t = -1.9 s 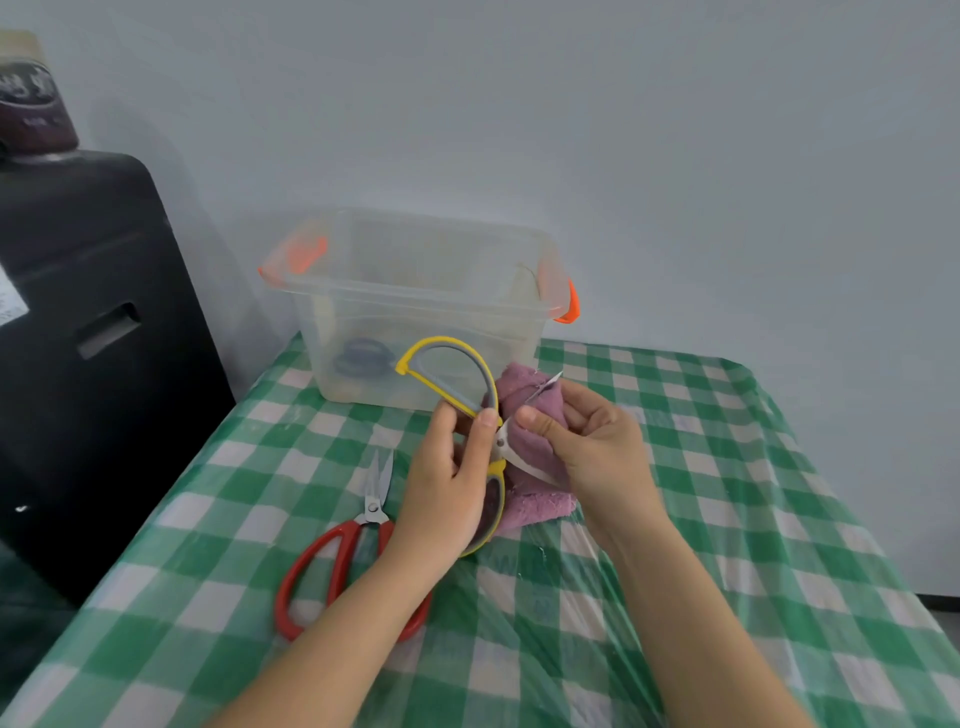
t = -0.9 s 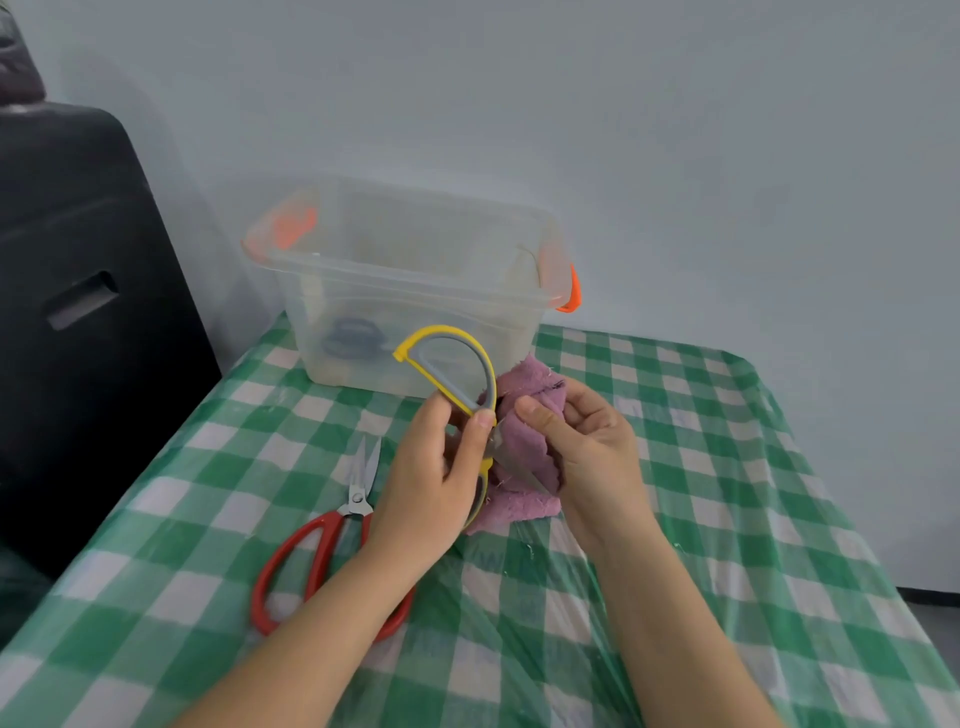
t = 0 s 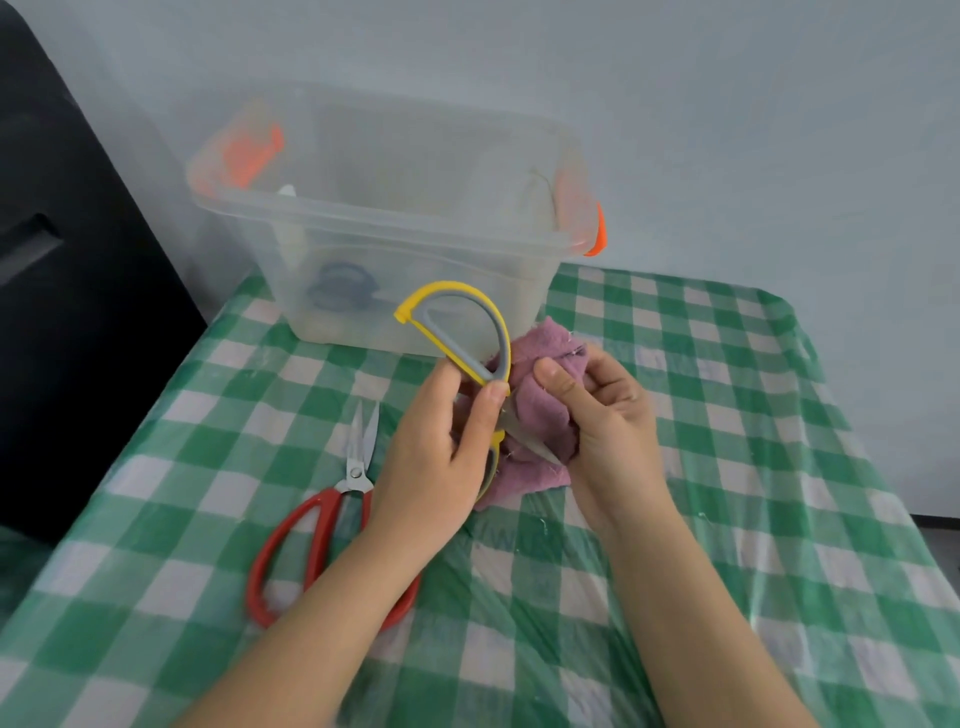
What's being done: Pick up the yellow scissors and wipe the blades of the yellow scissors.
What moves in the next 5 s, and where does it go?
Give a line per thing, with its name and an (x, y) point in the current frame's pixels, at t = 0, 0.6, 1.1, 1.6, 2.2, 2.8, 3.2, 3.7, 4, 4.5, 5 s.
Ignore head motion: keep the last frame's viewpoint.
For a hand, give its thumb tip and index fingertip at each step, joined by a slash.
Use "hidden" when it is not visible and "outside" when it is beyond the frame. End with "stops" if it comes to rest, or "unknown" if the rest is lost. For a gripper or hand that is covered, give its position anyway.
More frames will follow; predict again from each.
yellow-handled scissors: (487, 390) (493, 391) (487, 399) (496, 398) (476, 398) (486, 412) (485, 407) (465, 388) (437, 377) (408, 363) (360, 379)
pink cloth: (535, 410) (540, 407) (553, 396) (567, 404) (535, 423) (558, 420) (555, 411) (569, 395) (514, 434) (557, 460) (672, 477)
left hand: (497, 385)/(490, 400) (504, 381)/(504, 396) (497, 373)/(498, 398) (505, 378)/(502, 407) (486, 371)/(476, 405) (499, 388)/(483, 416) (493, 380)/(480, 416) (466, 357)/(469, 387) (438, 344)/(436, 377) (414, 308)/(415, 346) (391, 275)/(392, 335)
right hand: (536, 372)/(535, 359) (575, 348)/(540, 364) (604, 324)/(557, 357) (598, 330)/(577, 346) (501, 405)/(515, 423) (572, 358)/(568, 366) (584, 331)/(561, 391) (620, 325)/(595, 346) (471, 386)/(504, 412) (564, 396)/(578, 425) (705, 262)/(747, 209)

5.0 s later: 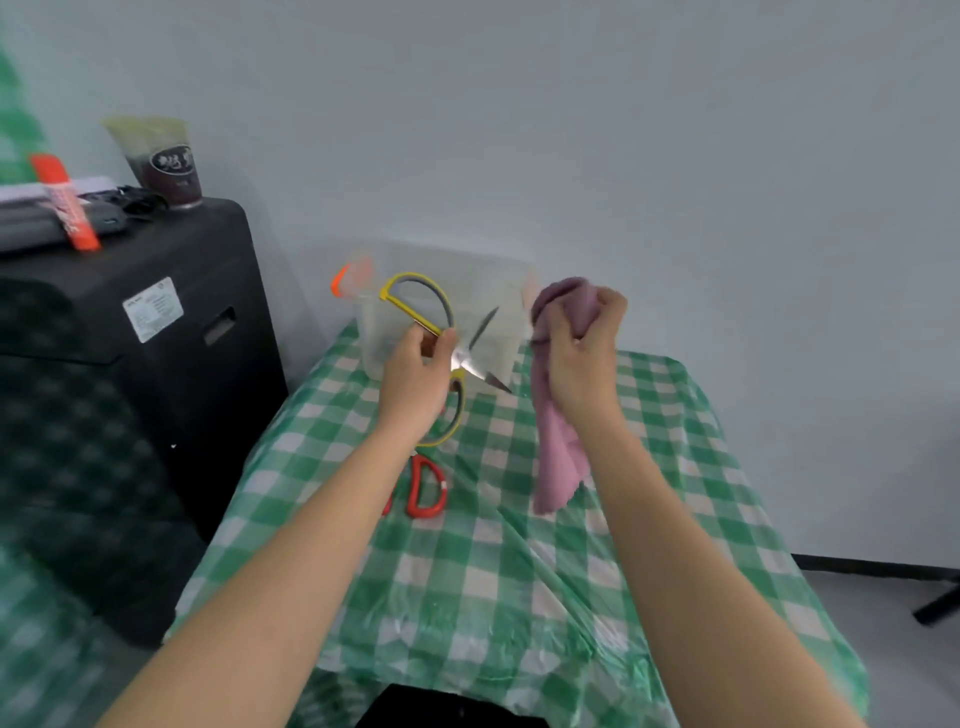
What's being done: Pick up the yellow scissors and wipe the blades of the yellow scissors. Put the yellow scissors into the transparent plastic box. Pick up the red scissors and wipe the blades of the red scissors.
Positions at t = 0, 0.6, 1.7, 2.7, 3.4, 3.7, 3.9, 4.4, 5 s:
yellow-handled scissors: (446, 354) (459, 382) (509, 394) (427, 274) (438, 355) stops
pink cloth: (557, 393) (544, 456) (548, 437) stops
red-handled scissors: (410, 470) (410, 470) (410, 470) (410, 470) (410, 470) (410, 470) (410, 470) (403, 468) (420, 450)
left hand: (449, 326)/(450, 348) (467, 354)/(460, 380) (461, 394)/(470, 382) (396, 258)/(389, 246) (415, 280)/(423, 281) (431, 250)/(430, 247) (427, 282)/(426, 287) (400, 402)/(395, 414) (401, 417)/(394, 449)
right hand: (564, 318)/(572, 300) (554, 394)/(535, 387) (553, 335)/(531, 333) (530, 251)/(514, 242) (500, 292)/(495, 311) (492, 292)/(491, 303) (517, 319)/(512, 311) (430, 470)/(445, 465) (449, 445)/(451, 443)

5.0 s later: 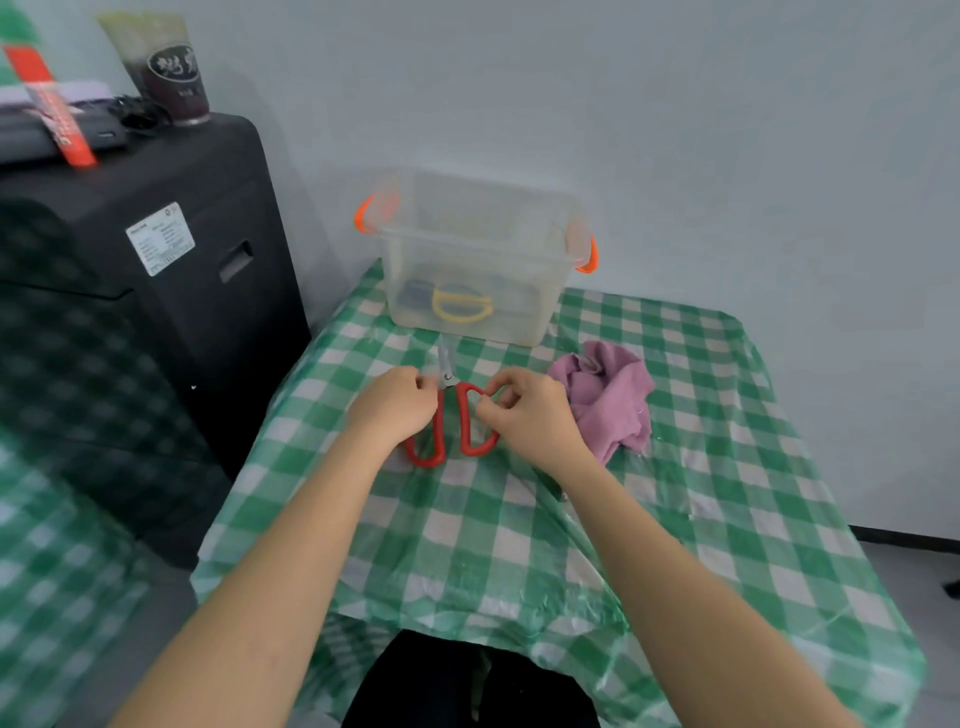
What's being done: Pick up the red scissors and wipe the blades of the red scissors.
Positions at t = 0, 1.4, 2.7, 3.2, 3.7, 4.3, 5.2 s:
pink cloth: (606, 396) (572, 371) (573, 371) (561, 376) (562, 383) (565, 381) (574, 377)
red-handled scissors: (450, 405) (515, 347) (516, 378) (530, 385) (528, 390) (535, 391) (532, 383)
left hand: (430, 369)/(421, 402) (519, 329)/(506, 340) (532, 364)/(504, 373) (538, 373)/(505, 383) (539, 382)/(503, 392) (543, 382)/(510, 392) (543, 372)/(514, 386)
right hand: (482, 402)/(484, 399) (564, 353)/(564, 360) (536, 384)/(543, 371) (555, 368)/(563, 371) (557, 367)/(566, 378) (537, 374)/(558, 361) (535, 353)/(544, 376)

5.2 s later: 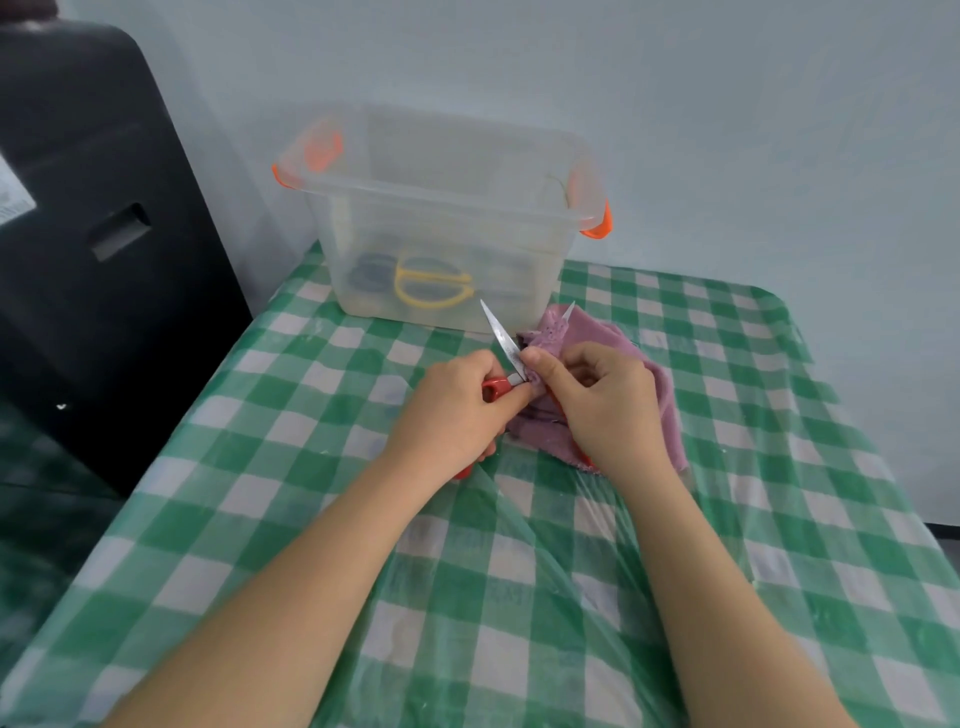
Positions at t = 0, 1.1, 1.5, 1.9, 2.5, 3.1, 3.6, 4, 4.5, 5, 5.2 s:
right hand: (528, 350)/(542, 380) (557, 356)/(557, 356) (534, 357)/(541, 356) (532, 346)/(530, 375) (551, 352)/(536, 376) (545, 363)/(534, 381) (531, 356)/(542, 384) (551, 371)/(535, 381) (535, 363)/(543, 377) (551, 374)/(540, 382) (589, 373)/(566, 370)

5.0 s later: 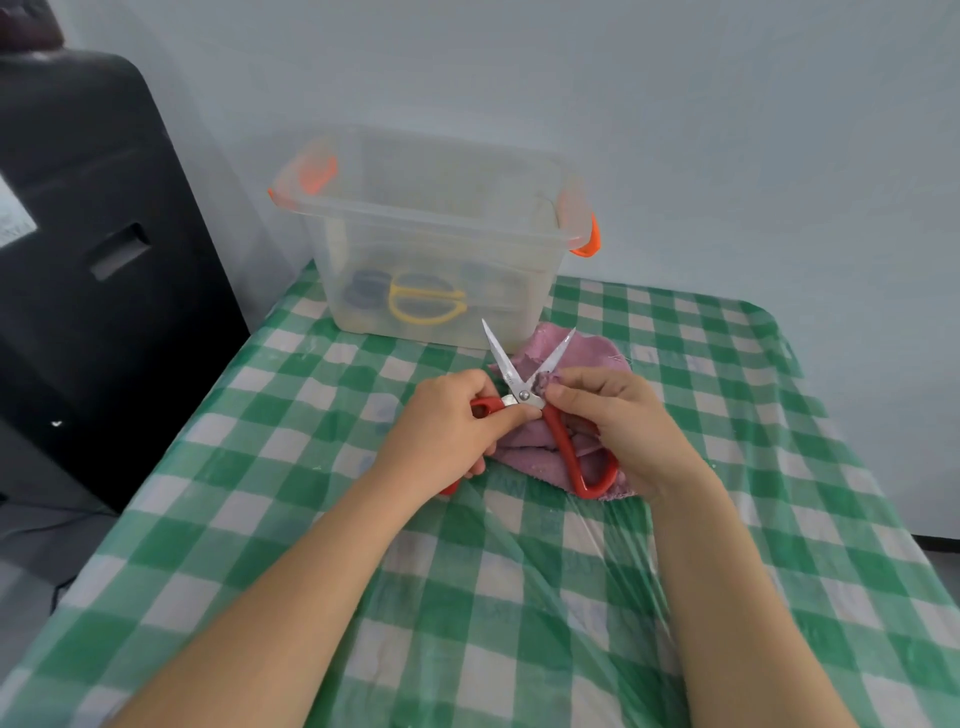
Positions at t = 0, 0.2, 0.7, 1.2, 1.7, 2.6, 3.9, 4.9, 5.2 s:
right hand: (541, 389)/(529, 397) (578, 388)/(555, 385) (561, 377)/(555, 382) (595, 370)/(596, 371) (567, 375)/(571, 388) (533, 370)/(531, 399) (548, 369)/(562, 375) (528, 369)/(550, 360) (556, 344)/(533, 389)

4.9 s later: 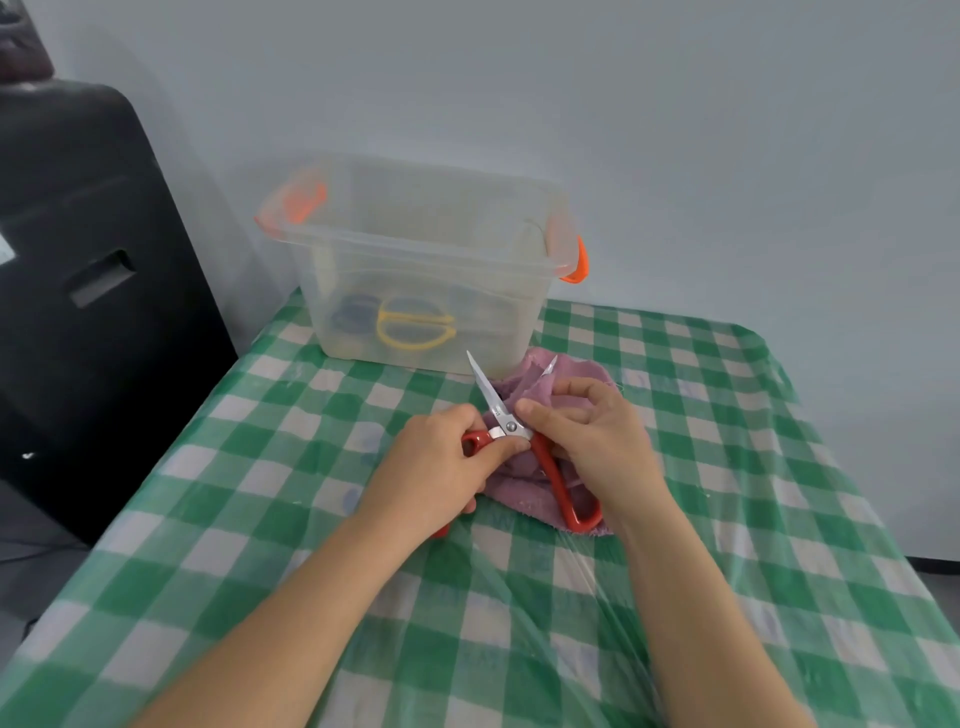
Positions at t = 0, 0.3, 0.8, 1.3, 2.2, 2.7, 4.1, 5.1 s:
right hand: (515, 400)/(538, 390) (544, 375)/(521, 422) (519, 398)/(517, 416) (541, 408)/(518, 410) (529, 408)/(516, 417) (535, 420)/(520, 417) (516, 406)/(541, 409) (554, 380)/(545, 391)

